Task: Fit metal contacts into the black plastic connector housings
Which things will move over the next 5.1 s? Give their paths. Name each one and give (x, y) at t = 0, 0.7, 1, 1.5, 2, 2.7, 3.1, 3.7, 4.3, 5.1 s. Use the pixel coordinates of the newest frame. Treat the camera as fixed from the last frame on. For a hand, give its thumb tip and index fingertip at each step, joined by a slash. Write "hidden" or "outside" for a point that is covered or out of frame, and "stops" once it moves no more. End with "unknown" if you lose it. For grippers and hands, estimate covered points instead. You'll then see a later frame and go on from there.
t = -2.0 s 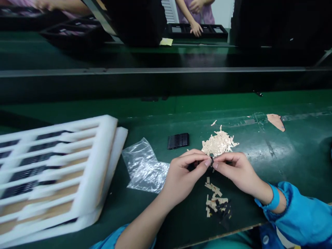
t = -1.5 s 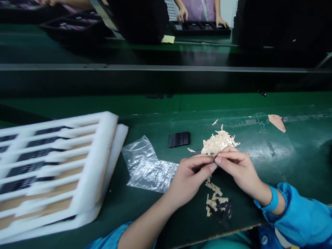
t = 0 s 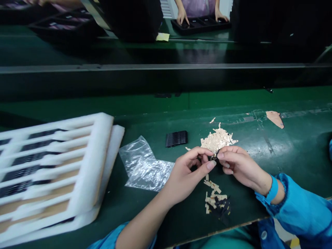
black plastic connector housing: hidden hidden (189, 155) (195, 148) (204, 155) (210, 158) stops
small black flexible contact strip: (216, 158) (213, 162) (211, 160) (210, 161) (212, 166) (216, 155) stops
left hand: (213, 161)/(212, 158) (215, 159)/(210, 169) (194, 157)/(187, 158) (197, 153)/(198, 153) (212, 158)/(212, 153) (212, 168)/(213, 146) stops
right hand: (215, 157)/(219, 162) (210, 167)/(215, 168) (215, 159)/(217, 162) (210, 165)/(214, 165) (209, 169)/(214, 170) (216, 155)/(220, 159) (216, 155)/(220, 158) (215, 154)/(220, 159) (214, 157)/(220, 159) (214, 158)/(221, 159)

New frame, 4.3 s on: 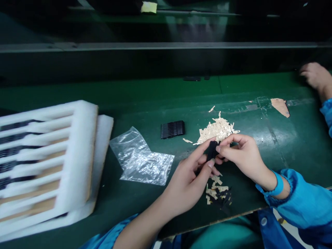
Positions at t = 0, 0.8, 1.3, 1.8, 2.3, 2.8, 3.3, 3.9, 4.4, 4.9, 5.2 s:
black plastic connector housing: (211, 151) (211, 151) (211, 151) (211, 151) (211, 150) (211, 151) (212, 152) (211, 154) (214, 156) (213, 162) (214, 157)
left hand: (212, 161)/(214, 137) (212, 162)/(213, 137) (211, 163)/(213, 137) (212, 162)/(213, 137) (212, 161)/(212, 137) (212, 162)/(216, 139) (211, 160)/(218, 142) (209, 159)/(222, 146) (210, 164)/(225, 151) (209, 170)/(226, 160) (210, 160)/(218, 148)
right hand: (215, 149)/(221, 151) (215, 150)/(222, 151) (215, 153)/(221, 150) (214, 154)/(221, 149) (210, 159)/(218, 154) (209, 154)/(220, 157) (212, 152)/(219, 159) (213, 155)/(223, 149) (222, 149)/(226, 151) (218, 159)/(224, 147) (215, 151)/(219, 145)

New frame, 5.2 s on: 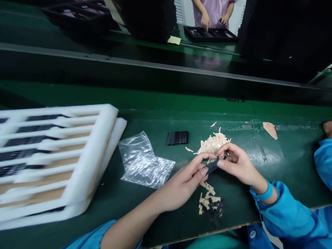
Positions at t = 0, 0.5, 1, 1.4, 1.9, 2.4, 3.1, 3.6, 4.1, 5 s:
black plastic connector housing: (212, 167) (216, 117) hidden hidden hidden hidden hidden hidden hidden hidden
small black flexible contact strip: hidden hidden (208, 185) (212, 182) (211, 181) (213, 185) (209, 165) (213, 156) (212, 159) (214, 161)
left hand: (209, 168)/(216, 159) (188, 141)/(187, 127) (202, 168)/(203, 169) (204, 178)/(203, 176) (203, 166)/(196, 170) (207, 175)/(208, 179) (210, 160)/(208, 169) (206, 159)/(215, 161) (206, 159)/(213, 160) (210, 162)/(211, 168)
right hand: (214, 161)/(217, 156) (218, 121)/(221, 120) (213, 177)/(214, 177) (217, 182)/(217, 184) (219, 185)/(217, 185) (219, 189)/(221, 188) (212, 168)/(212, 171) (216, 158)/(215, 162) (215, 160)/(213, 164) (218, 162)/(218, 168)

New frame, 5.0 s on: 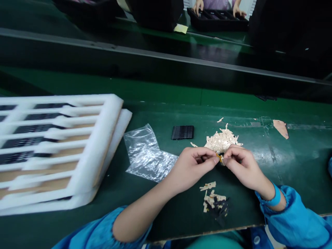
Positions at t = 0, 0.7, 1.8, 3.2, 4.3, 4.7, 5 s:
black plastic connector housing: hidden hidden hidden hidden (180, 148) (187, 138) (216, 152)
bunch of black plastic housings: (183, 132) (183, 132) (183, 132) (183, 132) (183, 153) (188, 153) (183, 151)
left hand: (218, 159)/(218, 166) (216, 160)/(219, 164) (215, 155)/(219, 162) (225, 162)/(215, 172) (185, 149)/(186, 147) (192, 139)/(190, 142) (227, 157)/(221, 156)
right hand: (226, 160)/(225, 166) (223, 161)/(219, 164) (218, 158)/(215, 169) (217, 169)/(219, 168) (226, 158)/(226, 160) (224, 159)/(225, 159) (222, 163)/(223, 164)

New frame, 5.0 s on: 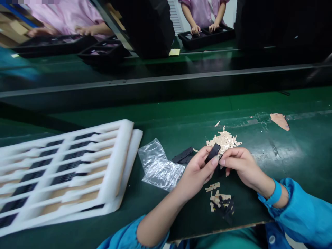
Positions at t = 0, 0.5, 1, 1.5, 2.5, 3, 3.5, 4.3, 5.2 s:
black plastic connector housing: (213, 154) (215, 155) (217, 156) stops
small black flexible contact strip: (220, 163) (220, 165) (223, 154) (222, 154) stops
left hand: (220, 156)/(219, 156) (221, 159)/(221, 160) (218, 162)/(218, 147) (218, 166)/(217, 146) stops
right hand: (218, 163)/(220, 164) (217, 167)/(220, 167) (223, 153)/(225, 155) (222, 154)/(225, 156) (222, 154)/(224, 157) (220, 155)/(224, 157) (220, 154)/(225, 157) (220, 155)/(225, 156) (220, 158)/(224, 161)

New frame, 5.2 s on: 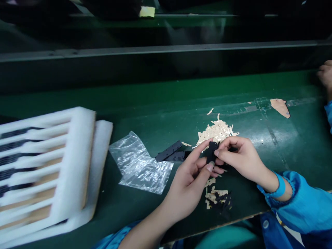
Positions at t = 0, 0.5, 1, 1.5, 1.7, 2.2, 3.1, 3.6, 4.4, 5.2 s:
black plastic connector housing: (212, 152) (211, 153) (210, 152) (212, 156) (209, 159) (208, 164) (212, 183) (229, 87) stops
small black flexible contact strip: hidden hidden hidden hidden hidden hidden (208, 184) (208, 184) (212, 177) (220, 150)
left hand: (213, 162)/(210, 140) (213, 163)/(210, 140) (213, 162)/(210, 140) (212, 160)/(214, 141) (209, 162)/(216, 143) (208, 163)/(217, 147) (212, 169)/(219, 157) (199, 169)/(203, 162) (212, 173)/(205, 185) (214, 148)/(217, 151)
right hand: (215, 154)/(220, 156) (215, 153)/(220, 156) (214, 160)/(220, 154) (215, 149)/(219, 155) (213, 151)/(220, 156) (213, 162)/(222, 154) (220, 181)/(220, 163) (236, 103)/(243, 86) (217, 174)/(219, 178) (221, 153)/(221, 157)

